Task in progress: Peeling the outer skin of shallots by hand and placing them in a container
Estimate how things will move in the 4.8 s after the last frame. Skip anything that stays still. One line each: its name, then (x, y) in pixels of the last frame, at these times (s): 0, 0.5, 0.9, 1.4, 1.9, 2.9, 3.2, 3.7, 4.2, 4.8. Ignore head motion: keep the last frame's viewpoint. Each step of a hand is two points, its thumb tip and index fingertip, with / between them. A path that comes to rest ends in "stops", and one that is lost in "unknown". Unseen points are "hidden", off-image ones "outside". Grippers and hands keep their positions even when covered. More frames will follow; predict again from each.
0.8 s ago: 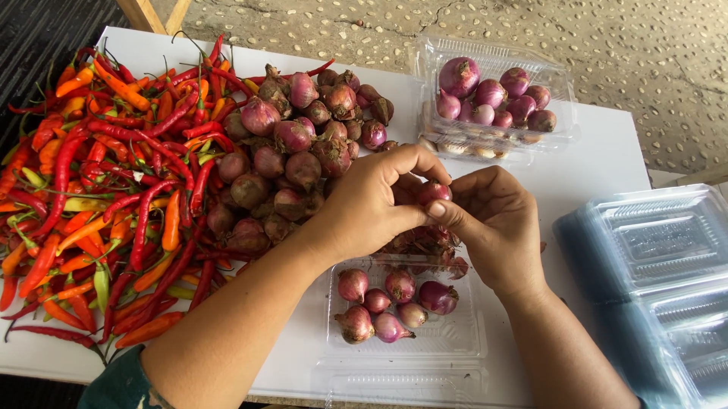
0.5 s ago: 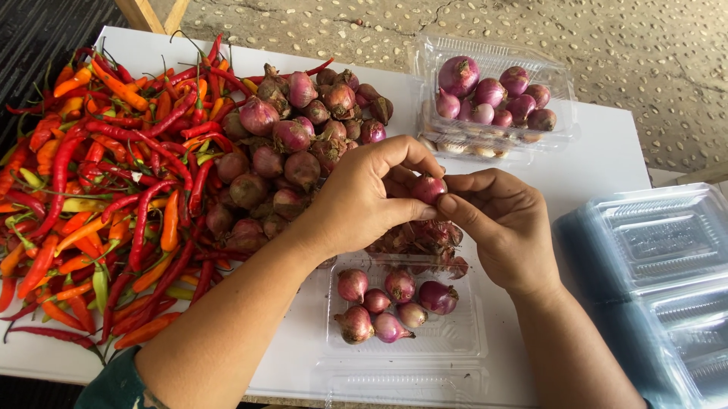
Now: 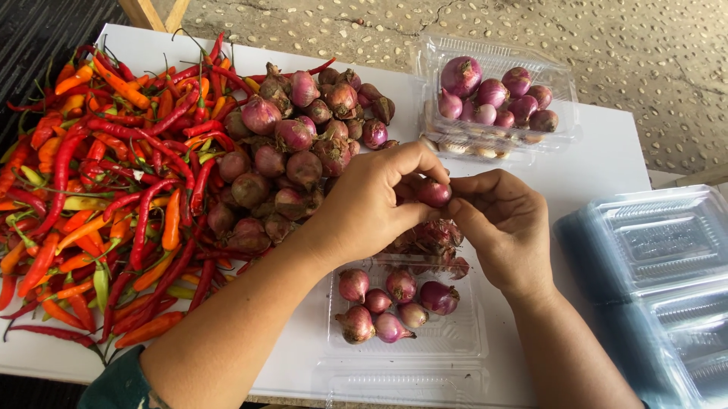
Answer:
left hand: (437, 207)/(442, 188) (436, 209)/(444, 191) (432, 203)/(442, 190) (437, 203)/(440, 187) (440, 212)/(440, 181) (418, 198)/(427, 183) (426, 197)/(428, 185) (441, 205)/(441, 187) (453, 216)/(443, 192) (435, 201)/(440, 183)
right hand: (451, 204)/(453, 192) (450, 206)/(457, 193) (451, 204)/(456, 191) (454, 200)/(456, 194) (457, 195)/(454, 192) (446, 194)/(447, 193) (463, 192)/(459, 193) (447, 195)/(450, 183) stops

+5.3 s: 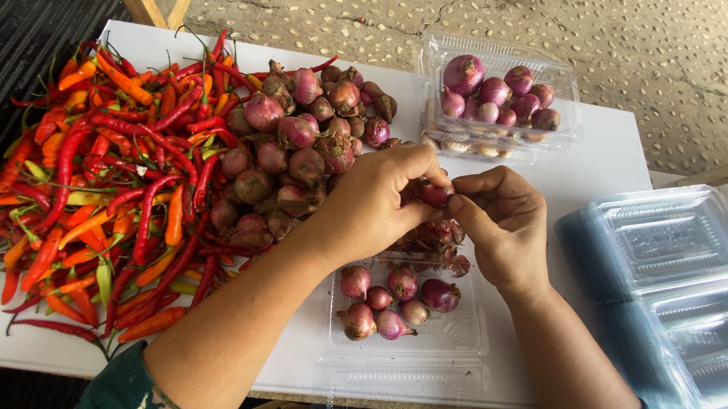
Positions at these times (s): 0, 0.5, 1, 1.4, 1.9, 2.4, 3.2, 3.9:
small purple shallot: (436, 193) (433, 193) (428, 176) (432, 174) (432, 176) (441, 188) (442, 196) (430, 184)
left hand: (430, 206)/(440, 190) (435, 205)/(440, 190) (430, 187)/(429, 175) (444, 196)/(439, 164) (435, 193)/(442, 167) (453, 209)/(446, 185) (448, 208)/(446, 187) (439, 201)/(438, 178)
right hand: (453, 200)/(463, 193) (450, 202)/(461, 191) (454, 193)/(454, 180) (459, 181)/(464, 186) (449, 188)/(450, 184) (471, 189)/(462, 188) (433, 211)/(453, 188) (457, 183)/(452, 183)

